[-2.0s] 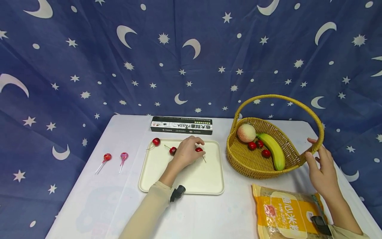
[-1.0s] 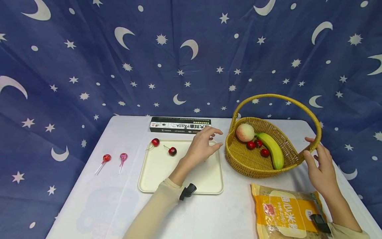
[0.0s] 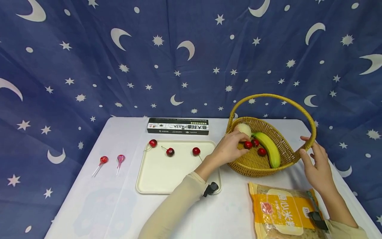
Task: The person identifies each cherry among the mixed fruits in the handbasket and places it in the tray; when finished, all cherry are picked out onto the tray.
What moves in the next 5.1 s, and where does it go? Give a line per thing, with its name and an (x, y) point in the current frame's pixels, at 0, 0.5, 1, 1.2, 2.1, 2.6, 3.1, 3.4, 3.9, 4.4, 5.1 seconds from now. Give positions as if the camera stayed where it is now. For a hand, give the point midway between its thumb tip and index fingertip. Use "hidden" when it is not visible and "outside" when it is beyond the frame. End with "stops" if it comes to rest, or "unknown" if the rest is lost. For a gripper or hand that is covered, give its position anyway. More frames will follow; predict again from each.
red cherry: (262, 152) (262, 152) (262, 152) (262, 152) (262, 154) (262, 155) (259, 148) (258, 146) (254, 147) (242, 148) (215, 152)
left hand: (248, 146) (258, 149) (263, 153) (264, 155) (264, 156) (261, 158) (264, 151) (264, 149) (260, 150) (246, 150) (220, 154)

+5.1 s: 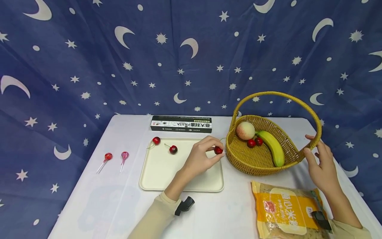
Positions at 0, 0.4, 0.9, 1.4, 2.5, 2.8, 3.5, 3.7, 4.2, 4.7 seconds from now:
red cherry: (218, 150) (204, 154) (182, 157) (164, 161) (161, 166) stops
left hand: (223, 153) (209, 157) (186, 159) (169, 162) (166, 168) (167, 166) (181, 158) (189, 156) (210, 153) (223, 152)

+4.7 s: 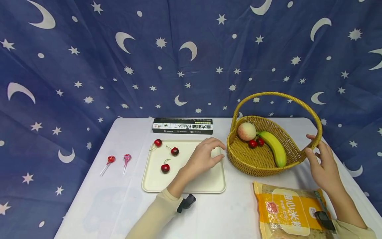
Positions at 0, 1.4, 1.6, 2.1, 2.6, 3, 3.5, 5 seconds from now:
red cherry: (252, 143) (252, 143) (252, 143) hidden hidden hidden (259, 147) (246, 148)
left hand: (224, 152) (257, 148) (262, 149) (264, 147) (260, 153) (253, 153) (261, 151) (251, 150)

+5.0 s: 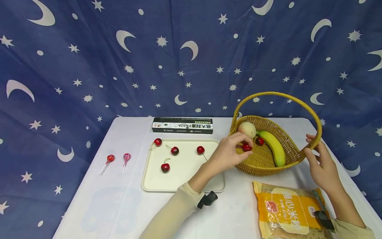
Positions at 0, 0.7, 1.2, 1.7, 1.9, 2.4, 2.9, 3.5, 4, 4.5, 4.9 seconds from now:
red cherry: (247, 147) (228, 148) (214, 150) (199, 153) (196, 154) (188, 157) (187, 161) (189, 166) stops
left hand: (251, 150) (232, 150) (219, 152) (203, 154) (200, 155) (192, 158) (191, 163) (193, 168) (194, 167) (193, 165) (196, 161)

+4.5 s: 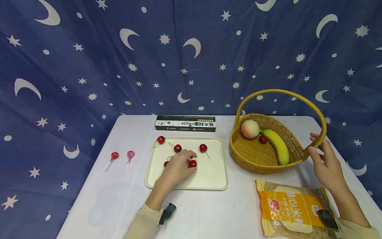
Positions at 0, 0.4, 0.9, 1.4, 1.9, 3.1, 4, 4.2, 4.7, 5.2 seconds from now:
left hand: (196, 163) (199, 159) (212, 154) (234, 148) (249, 146) (267, 142) (270, 146) (266, 151) (265, 149) (269, 146)

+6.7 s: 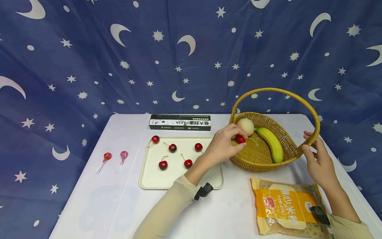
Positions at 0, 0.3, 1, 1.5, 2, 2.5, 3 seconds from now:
red cherry: (240, 139) (234, 140) (214, 143) (209, 148) (206, 155) (206, 165) hidden
left hand: (245, 141) (239, 142) (219, 145) (214, 149) (211, 158) (209, 168) unknown

